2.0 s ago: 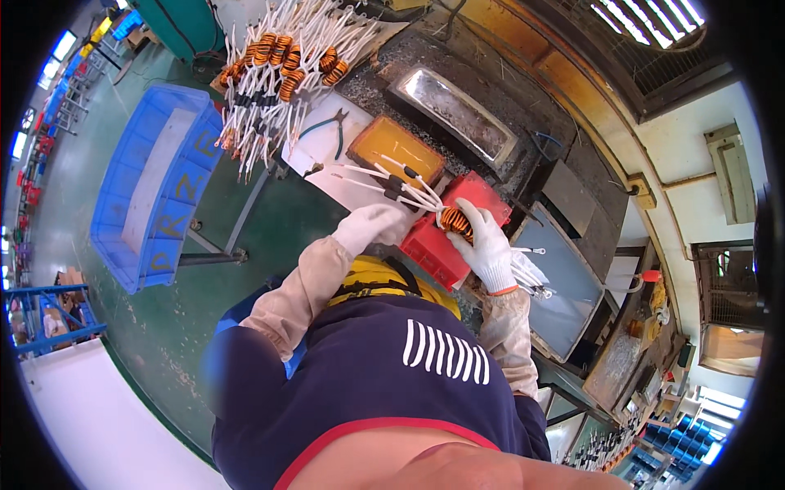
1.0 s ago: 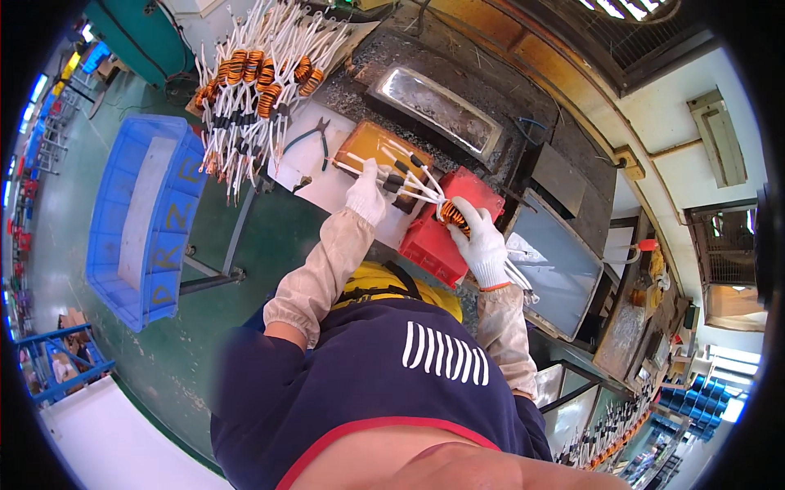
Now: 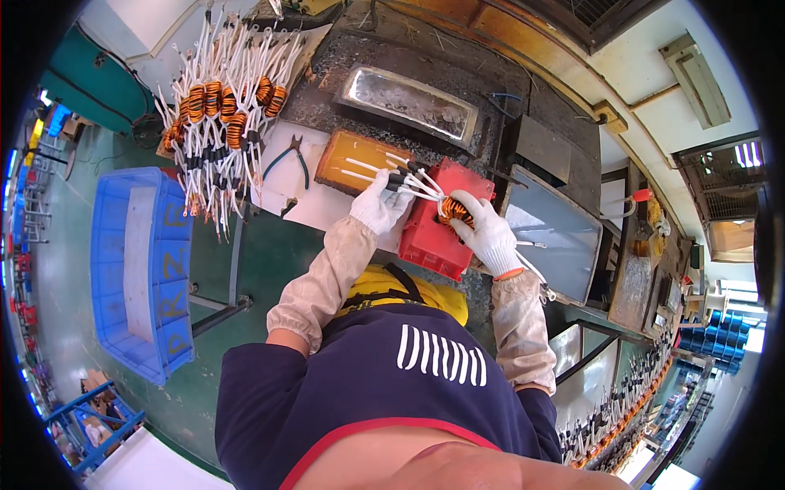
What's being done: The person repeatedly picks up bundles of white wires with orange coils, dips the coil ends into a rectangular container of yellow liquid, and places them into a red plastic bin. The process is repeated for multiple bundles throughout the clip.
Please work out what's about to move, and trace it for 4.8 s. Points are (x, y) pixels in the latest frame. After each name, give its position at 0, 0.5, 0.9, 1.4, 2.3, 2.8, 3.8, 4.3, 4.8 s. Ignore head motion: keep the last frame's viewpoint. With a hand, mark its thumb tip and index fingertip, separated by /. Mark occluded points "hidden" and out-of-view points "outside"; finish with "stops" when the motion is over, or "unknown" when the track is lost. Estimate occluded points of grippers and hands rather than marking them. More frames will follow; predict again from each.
bundle of orange coils with white wires: (455, 209) (451, 209) (457, 203) (462, 182) (460, 177) stops
left hand: (380, 171)/(394, 175) (380, 172)/(394, 175) (399, 151)/(410, 154) (428, 127)/(434, 126) (429, 127)/(431, 126) (431, 129)/(433, 130) stops
right hand: (457, 224)/(459, 196) (456, 222)/(455, 194) (457, 217)/(465, 189) (459, 193)/(474, 171) (460, 188)/(473, 165) stops

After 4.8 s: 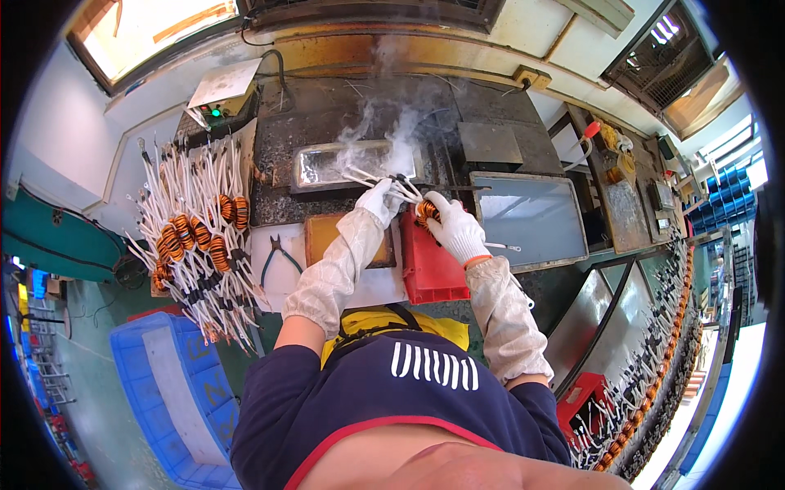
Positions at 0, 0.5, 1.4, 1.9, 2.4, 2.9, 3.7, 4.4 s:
bundle of orange coils with white wires: (426, 211) (425, 211) (445, 229) (463, 250) (463, 270) (465, 277) (462, 266) (459, 261)
left hand: (386, 179)/(391, 181) (385, 179)/(391, 180) (405, 188)/(409, 190) (414, 230)/(418, 226) (422, 303)/(428, 281) (421, 303)/(426, 279) (432, 285)/(443, 267) (437, 288)/(452, 260)
right hand: (434, 222)/(433, 198) (433, 221)/(432, 198) (450, 242)/(453, 216) (458, 260)/(480, 241) (454, 273)/(480, 266) (451, 276)/(476, 272) (453, 269)/(477, 266) (450, 267)/(475, 262)

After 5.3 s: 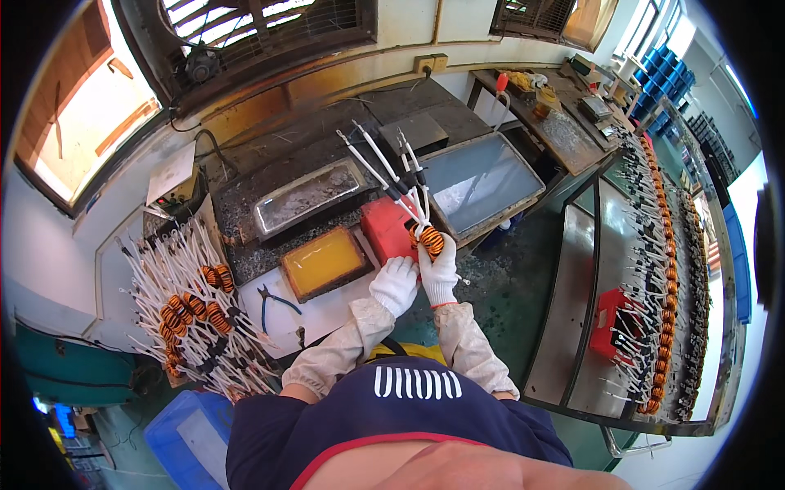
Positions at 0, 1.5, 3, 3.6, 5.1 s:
left hand: (414, 284)/(414, 265) (414, 285)/(414, 266) (420, 233)/(432, 214) (433, 252)/(442, 228) (419, 226)/(433, 202)

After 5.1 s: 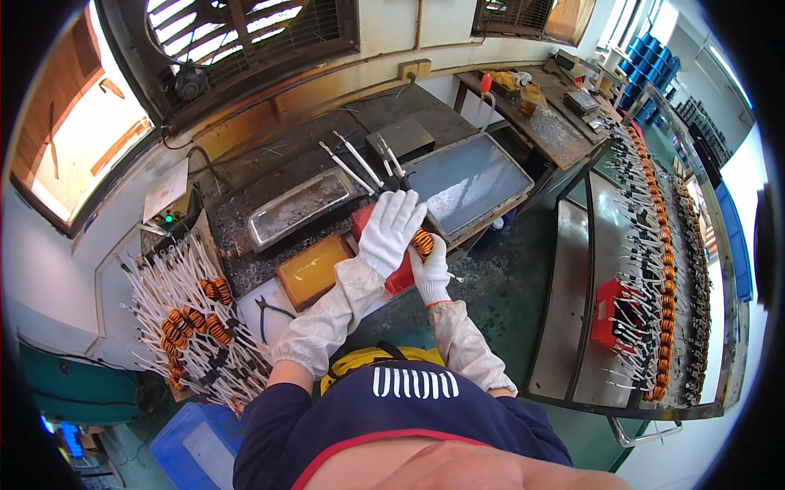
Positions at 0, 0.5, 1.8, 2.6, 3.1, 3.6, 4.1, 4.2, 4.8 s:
left hand: (408, 228)/(420, 204) (409, 230)/(420, 205) (418, 257)/(430, 238) (417, 258)/(429, 237) (408, 231)/(422, 211) (418, 248)/(427, 225) (405, 233)/(415, 213) stops

